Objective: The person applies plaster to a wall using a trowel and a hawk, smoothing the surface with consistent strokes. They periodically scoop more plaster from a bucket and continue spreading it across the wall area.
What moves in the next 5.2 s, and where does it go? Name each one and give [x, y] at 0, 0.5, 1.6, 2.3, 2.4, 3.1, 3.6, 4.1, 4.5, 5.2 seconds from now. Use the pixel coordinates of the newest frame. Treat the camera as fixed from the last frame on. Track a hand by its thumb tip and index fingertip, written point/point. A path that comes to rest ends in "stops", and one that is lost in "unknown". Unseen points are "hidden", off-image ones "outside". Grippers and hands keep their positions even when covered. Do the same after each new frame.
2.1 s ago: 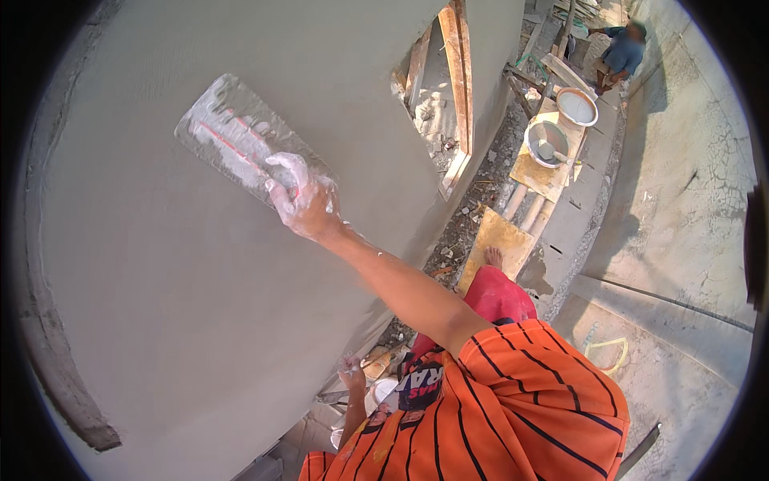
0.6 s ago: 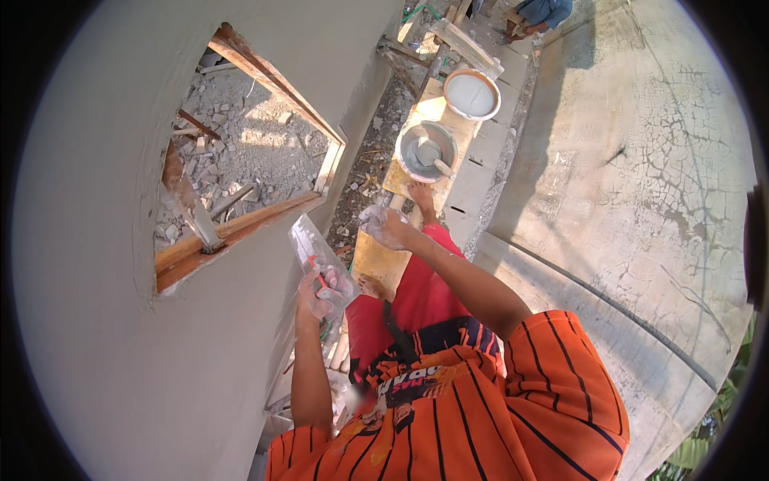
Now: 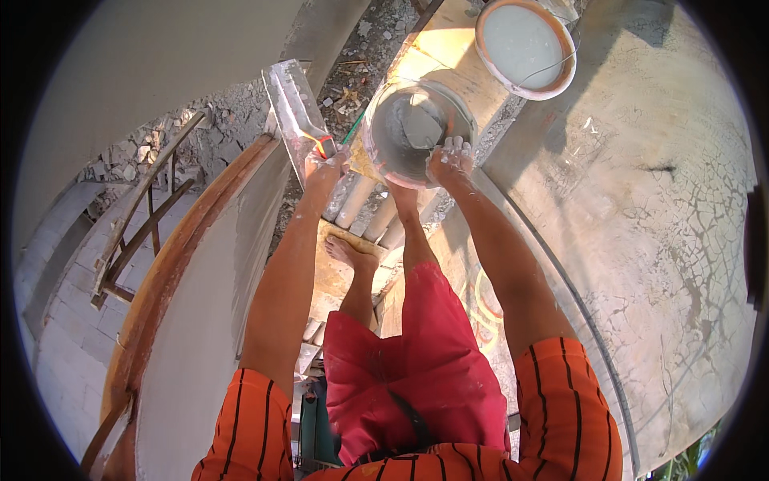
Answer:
rectangular orange plastering trowel: [300, 118] [363, 92] [416, 132] [402, 122] [374, 118] [296, 147] [387, 171] [392, 182] [391, 183] [401, 203]
gray-coated plaster bucket: [419, 132] [435, 138] [449, 157] [454, 160] [444, 155] [401, 128] stops
small wooden-handled scooping trowel: [427, 126] [427, 126] [460, 161] [427, 170] [429, 165] [414, 163] [410, 211] [405, 205] [433, 213] [406, 409]
left hand: [346, 153]/[341, 150] [398, 133]/[395, 125] [438, 162]/[438, 138] [424, 150]/[422, 136] [407, 140]/[408, 133] [297, 156]/[287, 155] [380, 191]/[390, 183] [377, 195]/[388, 187] [358, 195]/[372, 189] [358, 222]/[373, 207]
right hand: [436, 158]/[441, 151] [463, 149]/[469, 141] [466, 172]/[471, 164] [422, 182]/[426, 186] [427, 187]/[430, 192] [424, 196]/[427, 201] [397, 275]/[407, 251] [411, 274]/[424, 249] [423, 225]/[436, 215] [438, 194]/[446, 174]

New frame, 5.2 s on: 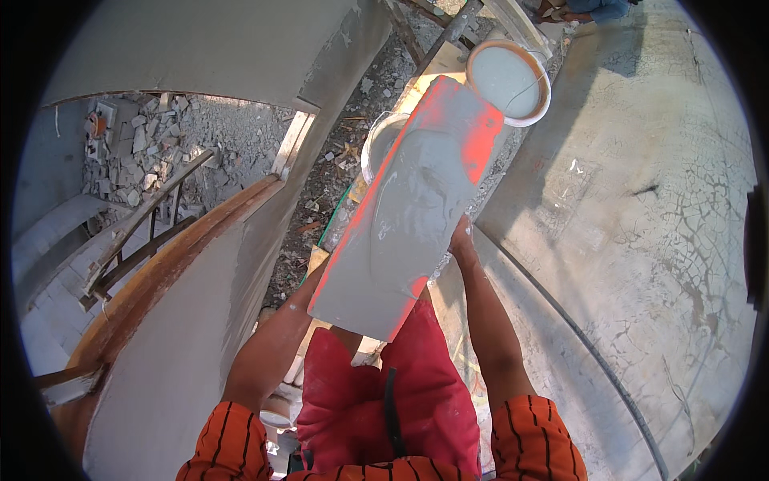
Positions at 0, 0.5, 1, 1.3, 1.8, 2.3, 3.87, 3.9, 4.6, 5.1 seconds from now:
small wooden-handled scooping trowel: [421, 206] [410, 194] stops
right hand: [436, 218]/[443, 201] [539, 385]/[551, 337] unknown

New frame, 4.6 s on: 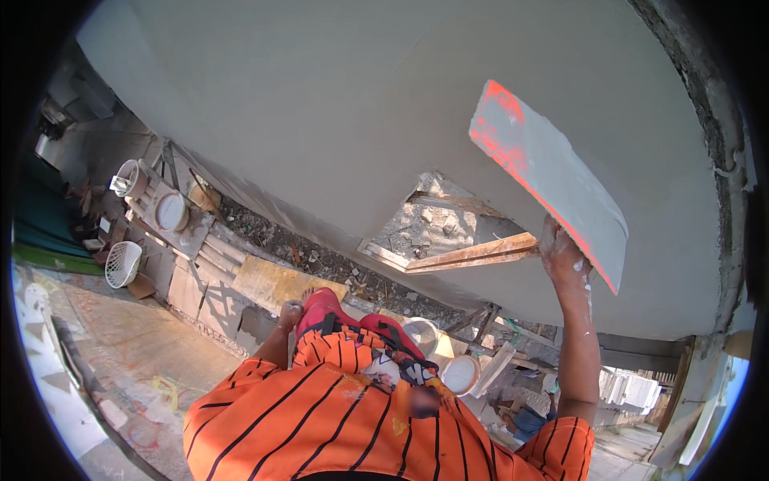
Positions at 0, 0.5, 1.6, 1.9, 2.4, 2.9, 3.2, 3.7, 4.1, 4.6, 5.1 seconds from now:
rectangular orange plastering trowel: [553, 180] [395, 142] [370, 66] outside [402, 146] [691, 192] [620, 89] [572, 107] [272, 13] [620, 189] outside
left hand: [302, 307]/[303, 304] [271, 282]/[272, 278] [275, 274]/[277, 271] [264, 284]/[265, 282] [268, 267]/[271, 263] [305, 259]/[307, 255] [304, 260]/[306, 258] [274, 261]/[275, 259] [264, 261]/[265, 257] [261, 282]/[265, 276] [281, 241]/[283, 238]
right hand: [548, 225]/[556, 213] [386, 169]/[402, 164] [363, 100]/[381, 101] [488, 23]/[491, 43] [388, 169]/[400, 167] [637, 198]/[635, 205] [604, 116]/[600, 124] [569, 121]/[576, 119] [250, 44]/[273, 20] [637, 202]/[636, 195] [261, 3]/outside

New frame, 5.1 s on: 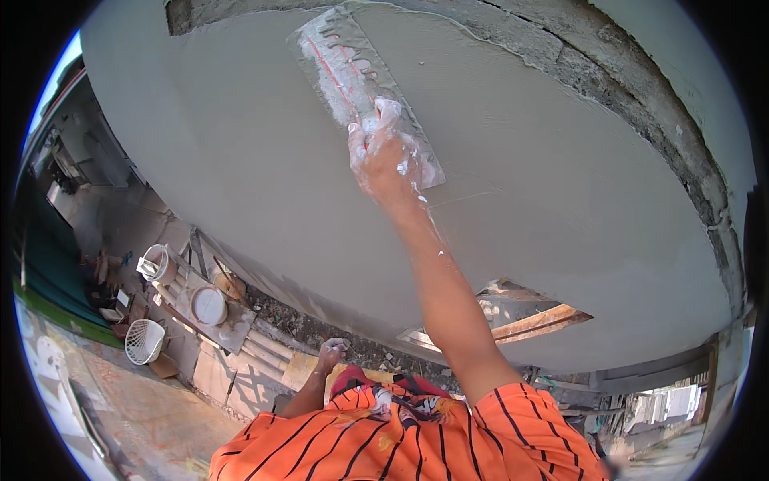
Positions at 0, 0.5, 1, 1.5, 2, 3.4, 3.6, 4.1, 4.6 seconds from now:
rectangular orange plastering trowel: [364, 99] [390, 197] [498, 174] [368, 223] [373, 235] [387, 282] [403, 255] [633, 246] [613, 277]
left hand: [343, 344]/[343, 341] [322, 392]/[324, 389] [325, 348]/[326, 343] [313, 385]/[315, 380] [373, 328]/[377, 324] [323, 394]/[324, 389] [320, 400]/[322, 397] [356, 362]/[356, 360] [373, 379]/[373, 375]
right hand: [360, 131]/[385, 108] [406, 235]/[420, 208] [493, 210]/[509, 196] [367, 245]/[375, 227] [374, 259]/[378, 244] [395, 301]/[398, 298] [401, 267]/[406, 267] [603, 279]/[608, 281] [578, 303]/[585, 300]

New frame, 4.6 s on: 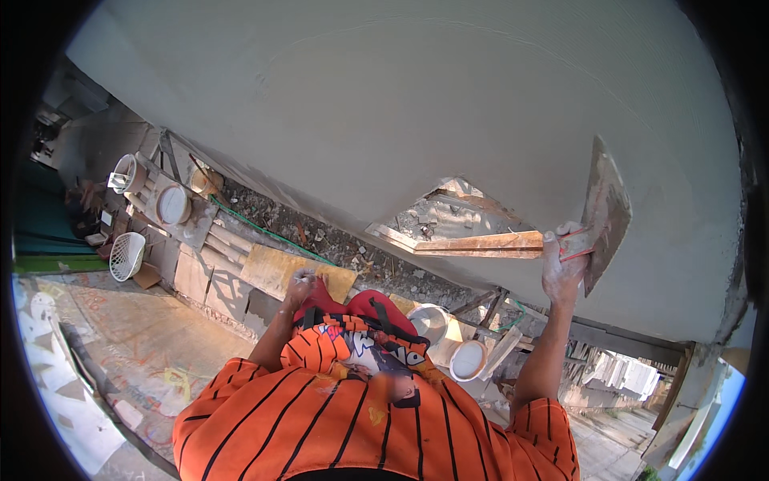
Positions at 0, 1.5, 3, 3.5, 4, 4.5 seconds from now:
rectangular orange plastering trowel: [604, 216] [376, 209] [539, 162] [409, 234] [499, 171] [317, 132]
left hand: [313, 277]/[314, 273] [269, 350]/[269, 346] [293, 275]/[292, 269] [439, 250]/[439, 252] [501, 204]/[472, 183] [332, 139]/[323, 144]
right hand: [551, 234]/[561, 233] [373, 216]/[382, 210] [498, 173]/[497, 174] [430, 270]/[432, 256] [469, 332]/[471, 317] [450, 333]/[452, 322]

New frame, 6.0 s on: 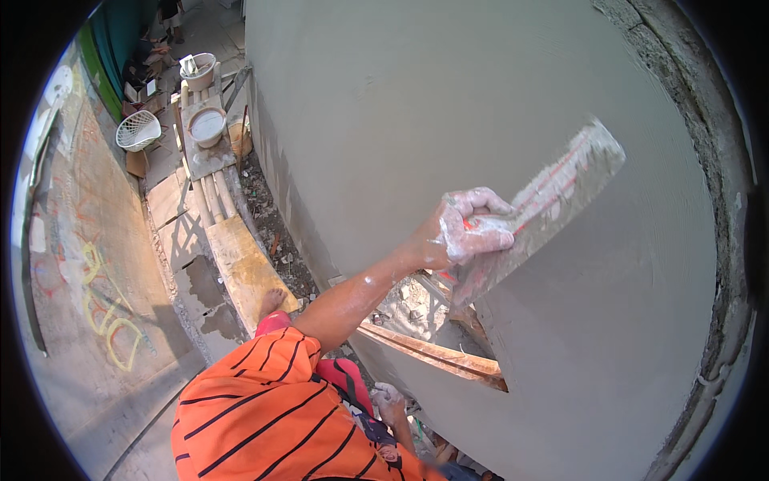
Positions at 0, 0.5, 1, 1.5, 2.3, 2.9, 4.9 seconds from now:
rectangular orange plastering trowel: [537, 210] [531, 267] [351, 69] [354, 213] [542, 313] [555, 246] [549, 286]
left hand: [510, 241]/[505, 216] [515, 279]/[513, 254] [354, 72]/[340, 74] [348, 208]/[350, 212] [514, 335]/[525, 308] [537, 262]/[545, 236] [530, 304]/[535, 272]
right hand: [375, 393]/[378, 385] [371, 393]/[374, 387] [362, 374]/[364, 369] [362, 392]/[362, 393] [378, 371]/[381, 367] [376, 377]/[376, 374] [386, 386]/[384, 383]

